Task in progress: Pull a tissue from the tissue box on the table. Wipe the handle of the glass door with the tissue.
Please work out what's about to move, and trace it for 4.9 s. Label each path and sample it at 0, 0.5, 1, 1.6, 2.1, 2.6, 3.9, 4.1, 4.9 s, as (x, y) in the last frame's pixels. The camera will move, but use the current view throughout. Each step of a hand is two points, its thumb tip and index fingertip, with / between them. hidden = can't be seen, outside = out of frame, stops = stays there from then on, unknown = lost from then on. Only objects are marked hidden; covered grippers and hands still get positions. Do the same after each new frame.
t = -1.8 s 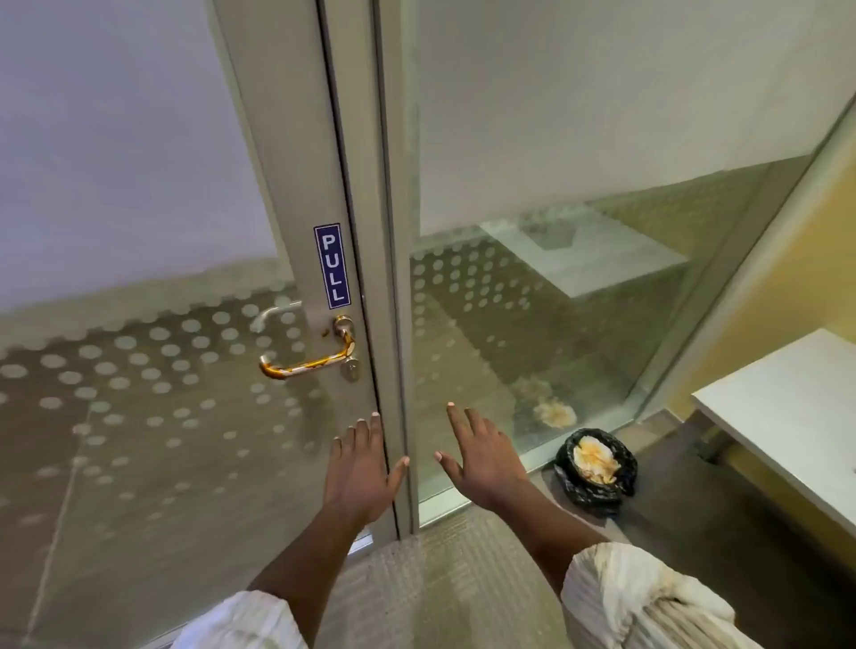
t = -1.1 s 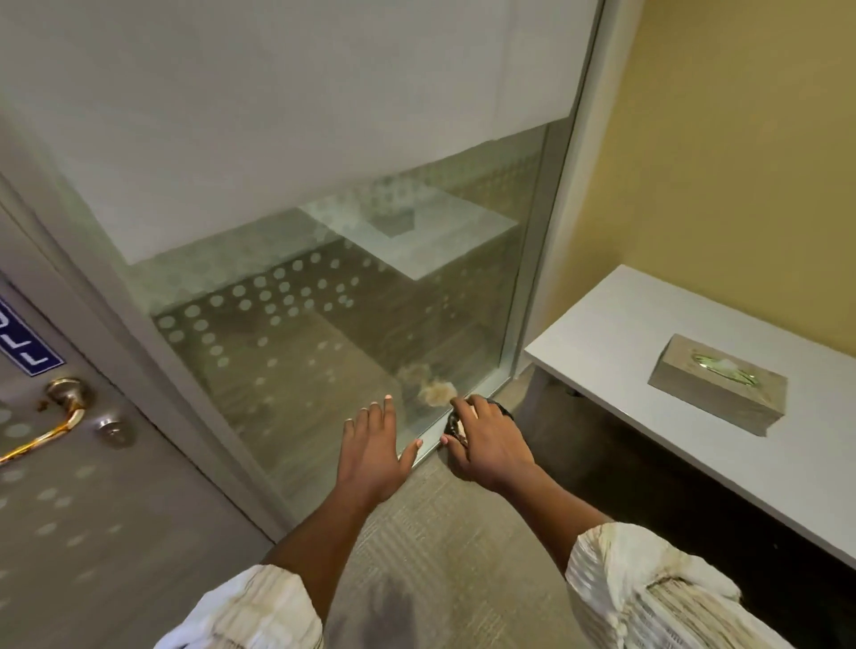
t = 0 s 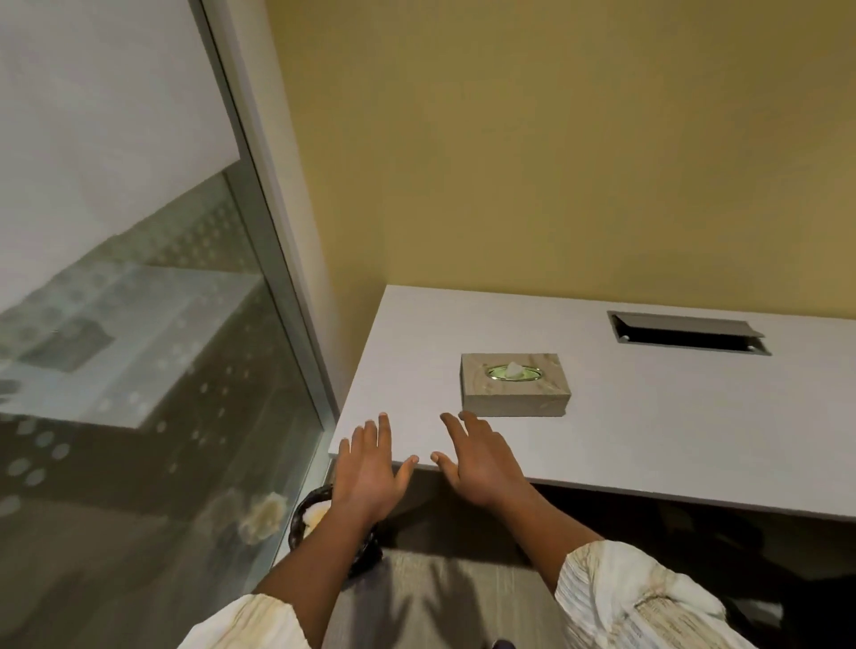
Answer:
white tissue: (514, 369) (514, 369) (516, 369) (519, 369) (520, 355) (520, 331) (414, 396) (384, 420) outside
left hand: (414, 450)/(381, 410) (476, 406)/(446, 378) (478, 418)/(448, 400) (476, 427)/(447, 409) (476, 430)/(448, 409) (477, 426)/(450, 410) (395, 378)/(405, 378) (363, 398)/(372, 396) outside
right hand: (434, 451)/(445, 411) (509, 386)/(514, 360) (524, 376)/(512, 354) (524, 372)/(521, 370) (531, 344)/(526, 346) (530, 315)/(527, 317) (415, 367)/(420, 385) (396, 400)/(398, 410) outside

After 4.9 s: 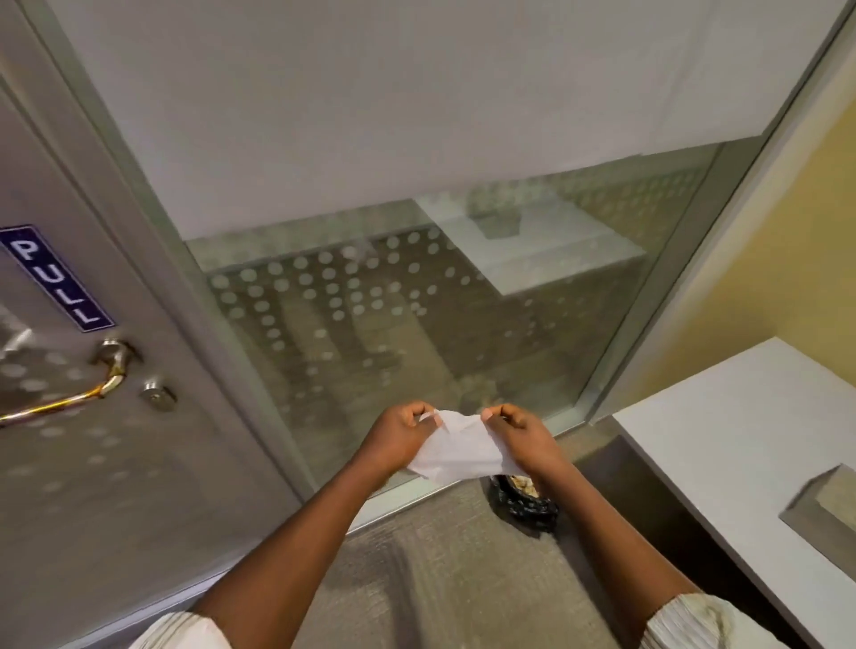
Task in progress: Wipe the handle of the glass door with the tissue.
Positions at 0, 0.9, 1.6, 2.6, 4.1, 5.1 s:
white tissue: (461, 448) (255, 425) (1, 426) outside (13, 418) (16, 418)
left hand: (436, 421)/(440, 429) (230, 429)/(227, 440) outside outside outside outside
right hand: (484, 410)/(481, 428) (278, 378)/(296, 386) (91, 379)/(90, 382) (81, 359)/(72, 363) (4, 429)/(40, 416) (42, 425)/(27, 389)

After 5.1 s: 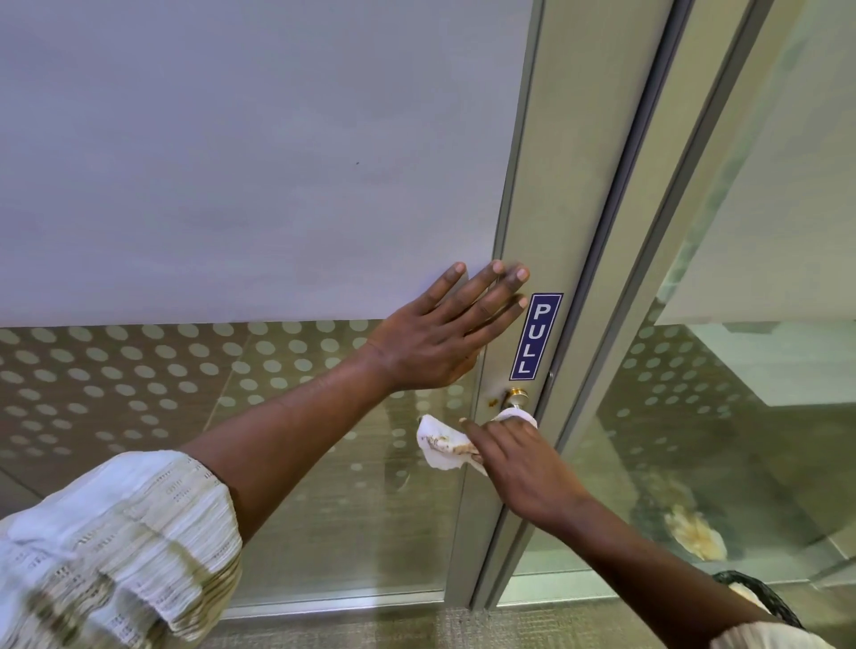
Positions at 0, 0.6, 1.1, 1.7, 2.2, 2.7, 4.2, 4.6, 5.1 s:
white tissue: (457, 440) (476, 434) (486, 434) (485, 438) (489, 426) (504, 430) (490, 516) (534, 406) (504, 398)
right hand: (477, 454)/(467, 416) (414, 421)/(448, 447) (416, 399)/(437, 438) (465, 447)/(471, 436) (436, 436)/(455, 446) (467, 464)/(491, 413) (472, 465)/(478, 467) (545, 392)/(560, 362) (517, 393)/(519, 383)

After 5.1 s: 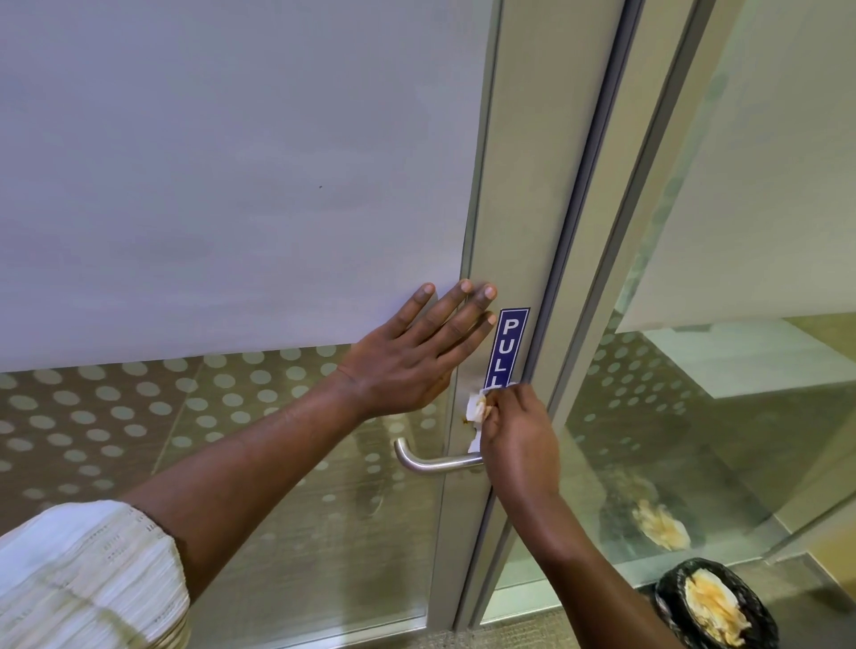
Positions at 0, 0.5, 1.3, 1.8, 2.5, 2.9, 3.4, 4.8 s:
white tissue: (477, 415) (478, 416) (489, 447) (456, 445) (450, 436) (453, 418) (449, 421) (468, 410)
right hand: (491, 408)/(491, 398) (491, 431)/(480, 406) (498, 441)/(493, 424) (437, 497)/(448, 457) (412, 487)/(434, 450) (411, 452)/(437, 411) (413, 462)/(431, 421) (474, 409)/(471, 408)

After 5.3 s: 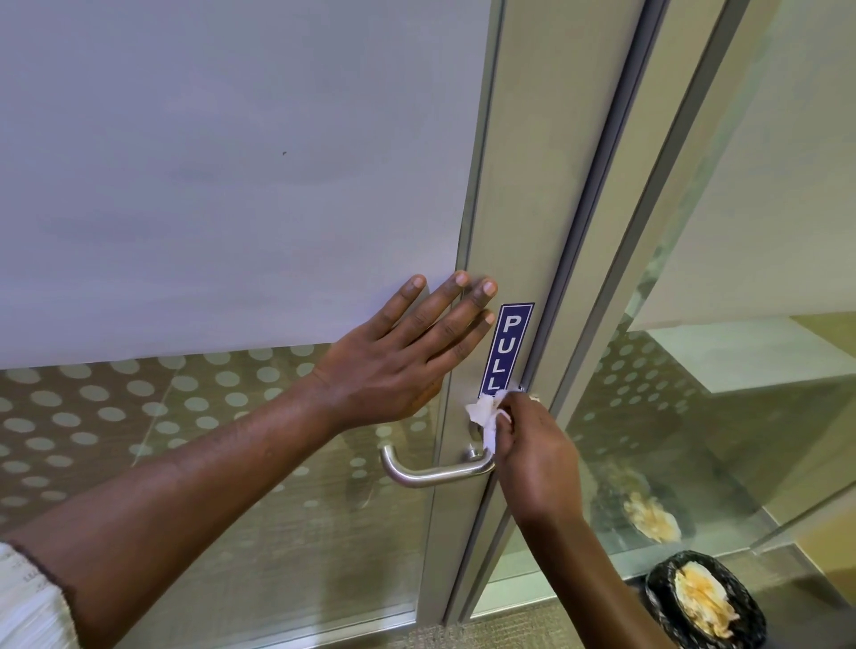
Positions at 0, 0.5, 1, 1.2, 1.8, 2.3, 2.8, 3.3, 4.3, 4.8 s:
white tissue: (488, 415) (503, 433) (454, 440) (489, 445) (465, 422) (488, 418) (485, 460) (440, 437) (431, 439) (447, 480)
right hand: (502, 415)/(497, 404) (506, 449)/(499, 444) (466, 444)/(457, 432) (488, 447)/(491, 440) (476, 438)/(468, 425) (499, 418)/(488, 407) (475, 480)/(469, 449) (429, 463)/(459, 410) (416, 467)/(446, 422) (467, 491)/(451, 490)

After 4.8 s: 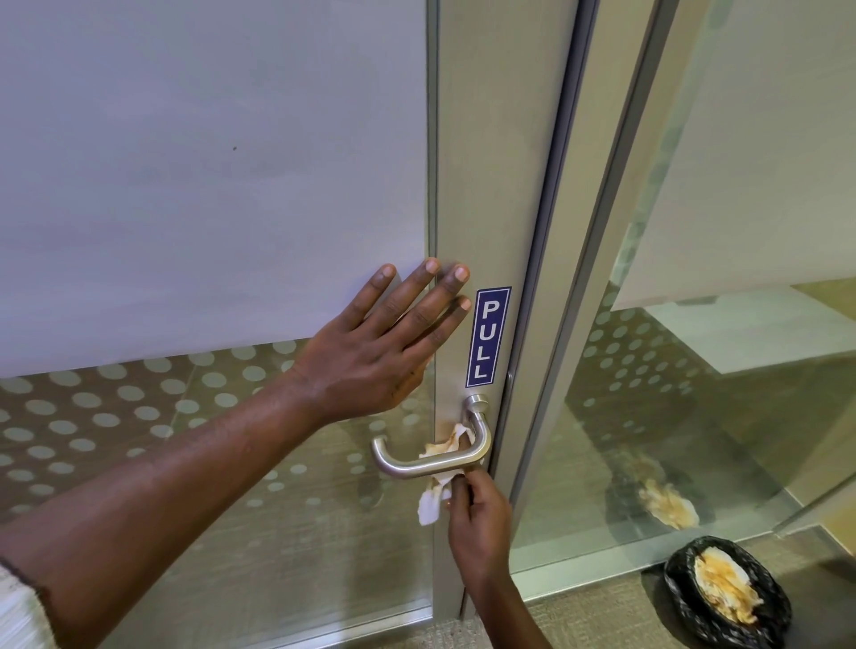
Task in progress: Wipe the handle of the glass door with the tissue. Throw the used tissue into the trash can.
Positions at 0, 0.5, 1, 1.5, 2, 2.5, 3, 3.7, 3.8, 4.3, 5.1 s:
white tissue: (441, 471) (477, 422) (480, 449) (449, 447) (460, 494) (461, 477) (494, 403) (477, 408) (476, 409) (478, 431) (492, 462)
right hand: (463, 481)/(446, 480) (492, 420)/(485, 411) (486, 460)/(481, 447) (450, 452)/(454, 447) (465, 503)/(461, 498) (473, 482)/(471, 471) (503, 413)/(497, 395) (498, 409)/(486, 394) (498, 412)/(484, 394) (492, 435)/(483, 430) (496, 464)/(489, 450)

